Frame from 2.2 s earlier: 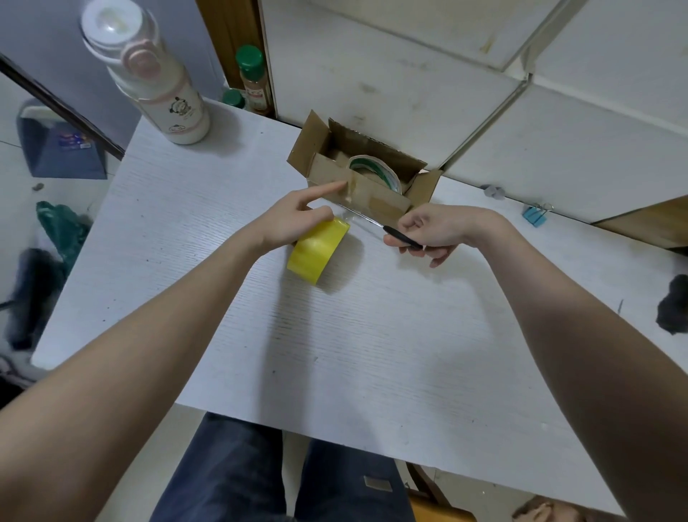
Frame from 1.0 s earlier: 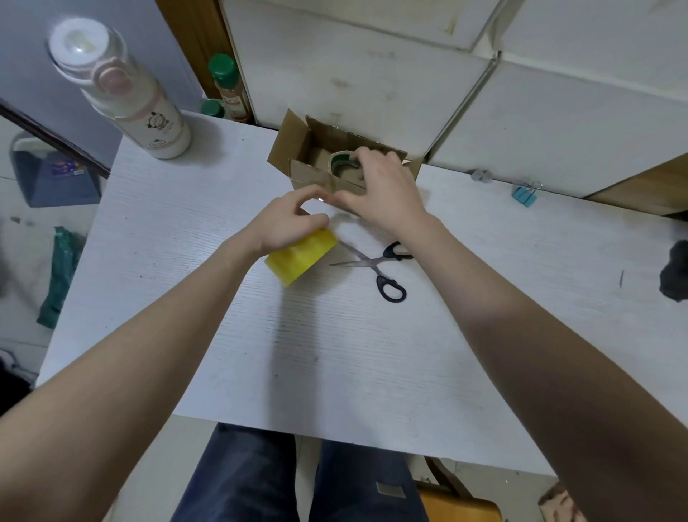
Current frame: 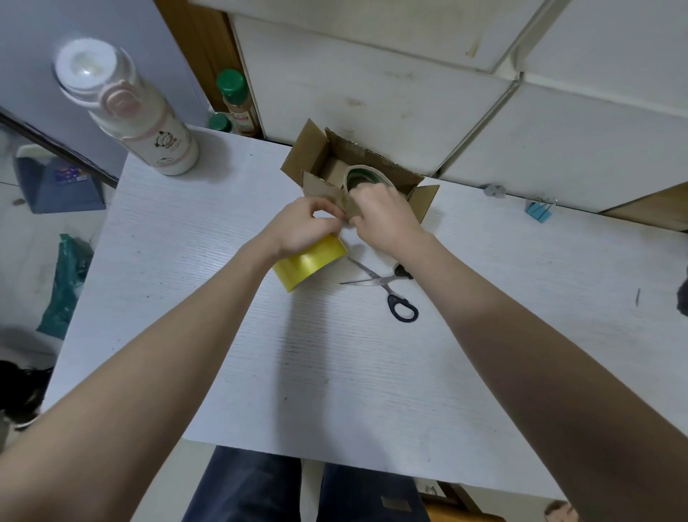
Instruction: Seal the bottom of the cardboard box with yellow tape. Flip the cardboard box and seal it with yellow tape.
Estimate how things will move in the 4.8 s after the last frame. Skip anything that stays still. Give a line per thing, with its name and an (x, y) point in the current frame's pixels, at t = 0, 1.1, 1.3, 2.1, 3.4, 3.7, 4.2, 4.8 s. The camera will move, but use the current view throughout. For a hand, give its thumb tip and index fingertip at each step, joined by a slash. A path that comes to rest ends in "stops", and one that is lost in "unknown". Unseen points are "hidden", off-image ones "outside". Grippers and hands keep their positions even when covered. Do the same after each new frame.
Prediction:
small cardboard box: (353, 178) (367, 208) (368, 216) (377, 206) (363, 200) (373, 200) (381, 200) (381, 202)
yellow tape roll: (310, 260) (299, 288) (294, 292) (297, 289) (291, 275) (299, 257) (304, 274) (317, 270)
left hand: (337, 226)/(350, 222) (328, 253)/(346, 240) (315, 248)/(304, 192) (335, 249)/(345, 208) (324, 236)/(344, 199) (325, 218)/(344, 176) (337, 232)/(354, 191) (346, 232)/(358, 198)
right hand: (354, 212)/(358, 204) (385, 244)/(406, 180) (377, 273)/(401, 191) (374, 254)/(388, 178) (405, 203)/(392, 177) (388, 228)/(383, 191) (388, 227)/(388, 197) (399, 217)/(401, 180)

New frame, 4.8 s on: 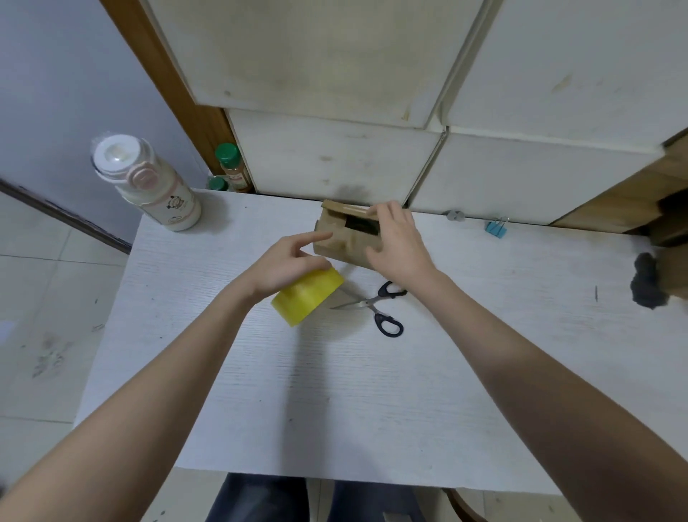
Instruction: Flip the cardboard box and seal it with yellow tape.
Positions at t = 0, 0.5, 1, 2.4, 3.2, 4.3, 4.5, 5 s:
small cardboard box: (355, 234) (362, 246) (362, 246) (362, 246) (362, 246) (355, 234) (353, 233) (349, 235)
yellow tape roll: (307, 295) (372, 168) outside (466, 117) (429, 226) (382, 230) stops
left hand: (329, 260)/(336, 232) (367, 164)/(361, 72) outside outside (332, 194)/(358, 139) (330, 232)/(337, 199) (327, 233)/(331, 203) (311, 200)/(314, 209)
right hand: (372, 244)/(370, 214) (377, 116)/(424, 64) outside (470, 12)/outside (420, 166)/(431, 174) (376, 202)/(381, 193) (370, 202)/(373, 193) (360, 196)/(366, 192)

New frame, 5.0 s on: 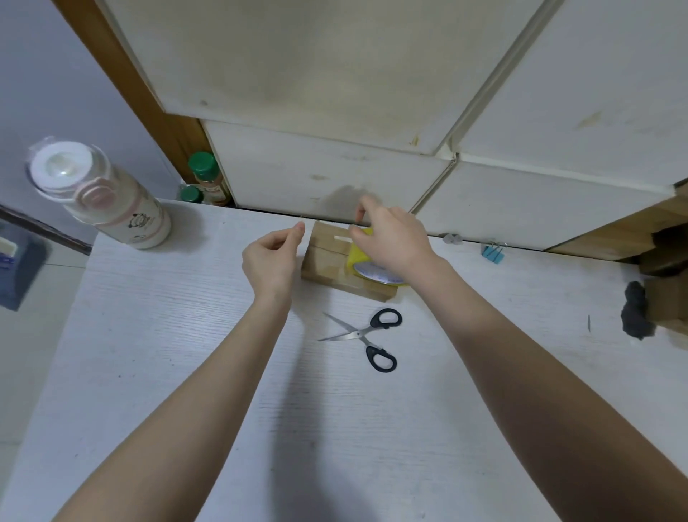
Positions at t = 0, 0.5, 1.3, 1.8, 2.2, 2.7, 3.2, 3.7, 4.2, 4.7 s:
small cardboard box: (342, 262) (342, 262) (338, 264) (339, 264) (347, 269) (350, 276) (349, 278) (353, 274) (356, 267) (361, 266)
yellow tape roll: (374, 259) (370, 262) (368, 262) (369, 263) (368, 264) (358, 251) (355, 249) (379, 251) (425, 261) (454, 268)
left hand: (300, 223)/(303, 233) (293, 235)/(298, 244) (302, 240)/(277, 257) (283, 240)/(291, 232) (324, 279)/(315, 232) (340, 287)/(320, 235) (344, 294)/(326, 242) (344, 294)/(324, 235) (344, 296)/(324, 234) (345, 298)/(329, 236)
right hand: (357, 221)/(362, 216) (349, 219)/(351, 217) (347, 220)/(350, 213) (346, 221)/(349, 215) (343, 221)/(348, 216) (355, 211)/(370, 209) (343, 251)/(370, 237) (388, 270)/(406, 257) (415, 220)/(445, 248) (429, 239)/(462, 254)

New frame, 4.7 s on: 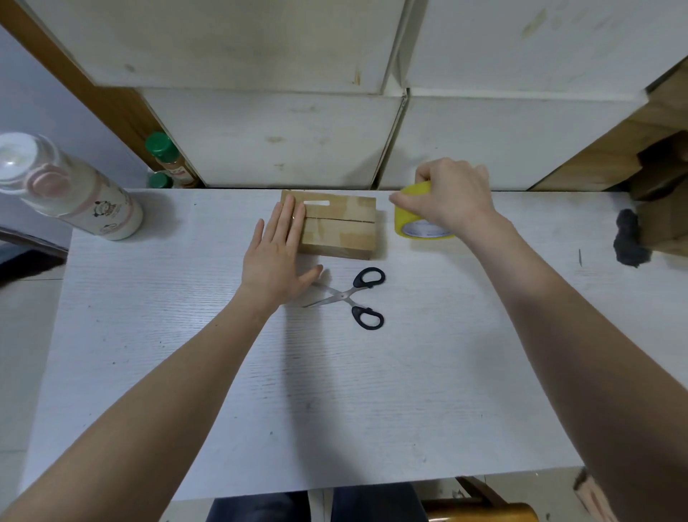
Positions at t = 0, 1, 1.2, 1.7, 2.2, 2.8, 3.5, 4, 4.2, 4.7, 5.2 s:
small cardboard box: (330, 224) (329, 224) (329, 224) (326, 222) (326, 220) (329, 221) (308, 233) (302, 237) stops
yellow tape roll: (423, 212) (400, 223) (399, 221) (400, 217) (405, 215) (404, 222) (430, 226) (448, 233) (454, 235) (476, 266) (476, 266)
black-handled scissors: (348, 296) (348, 296) (348, 296) (348, 296) (348, 296) (348, 296) (348, 296) (348, 296) (348, 296) (355, 296) (379, 298)
left hand: (323, 261)/(297, 200) (325, 261)/(312, 207) (344, 255)/(312, 205) (381, 252)/(355, 201) (383, 249)/(367, 201) (347, 232)/(313, 188) (368, 245)/(364, 206) (370, 252)/(354, 203) (368, 268)/(355, 206) (342, 273)/(353, 223) (336, 274)/(346, 226)
right hand: (394, 187)/(428, 196) (384, 208)/(401, 210) (383, 210)/(402, 214) (381, 212)/(403, 217) (380, 207)/(399, 212) (376, 204)/(405, 217) (399, 224)/(414, 215) (413, 235)/(436, 207) (410, 234)/(452, 192) (379, 295)/(374, 275) (398, 308)/(400, 294)

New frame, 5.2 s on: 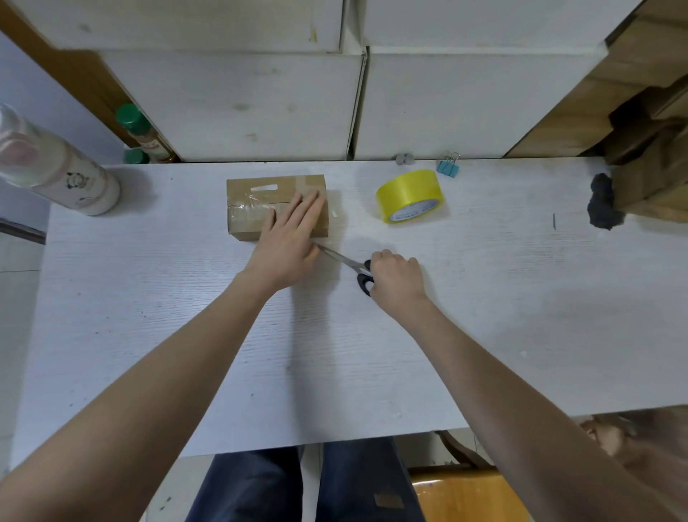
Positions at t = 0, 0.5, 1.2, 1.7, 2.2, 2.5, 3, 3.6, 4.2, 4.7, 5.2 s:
small cardboard box: (275, 208) (277, 208) (277, 207) (277, 207) (278, 207) (277, 207) (276, 206) (255, 209) (234, 207) stops
yellow tape roll: (410, 196) (410, 196) (410, 196) (410, 196) (410, 196) (410, 196) (410, 196) (378, 206) (374, 217) stops
black-handled scissors: (358, 268) (363, 263) (349, 239) (352, 240) (347, 237) (358, 271) (359, 288) (346, 285) stops
left hand: (310, 241)/(318, 193) (315, 215)/(322, 180) (318, 222)/(323, 191) (319, 221)/(323, 190) (318, 220)/(322, 190) (319, 217)/(322, 187) (319, 214)/(324, 192) (299, 242)/(294, 197) (280, 231)/(281, 195) (280, 243)/(284, 202) (202, 189)/(204, 165)
right hand: (374, 275)/(376, 261) (349, 260)/(354, 292) (340, 232)/(338, 270) (342, 239)/(342, 268) (337, 227)/(340, 271) (341, 270)/(353, 303) (355, 308)/(378, 284) (365, 207)/(353, 200) (314, 195)/(311, 210) (302, 200)/(295, 210) (321, 202)/(322, 194)

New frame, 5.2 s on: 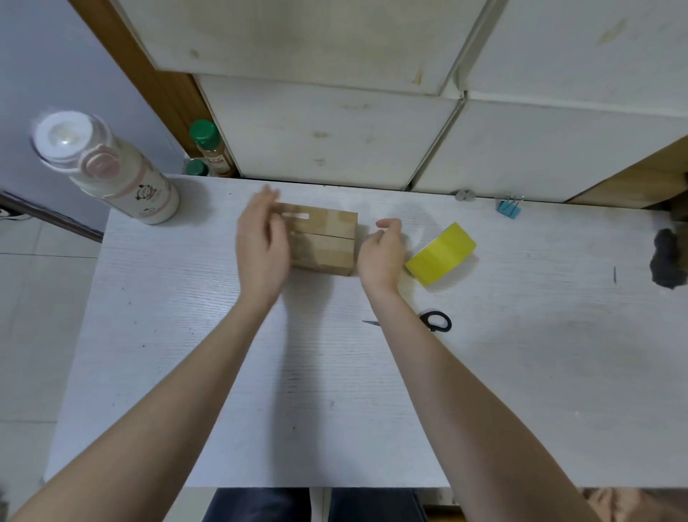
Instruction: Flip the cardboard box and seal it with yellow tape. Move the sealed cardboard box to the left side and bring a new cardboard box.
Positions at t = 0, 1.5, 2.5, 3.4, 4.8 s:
small cardboard box: (310, 238) (305, 242) (266, 196) (244, 190) (244, 190)
left hand: (273, 214)/(275, 190) (245, 202)/(239, 185) (231, 204)/(213, 165) (327, 172)/(310, 91) outside
right hand: (383, 234)/(382, 225) (339, 207)/(356, 181) (272, 213)/(287, 172) (366, 179)/(399, 113) outside

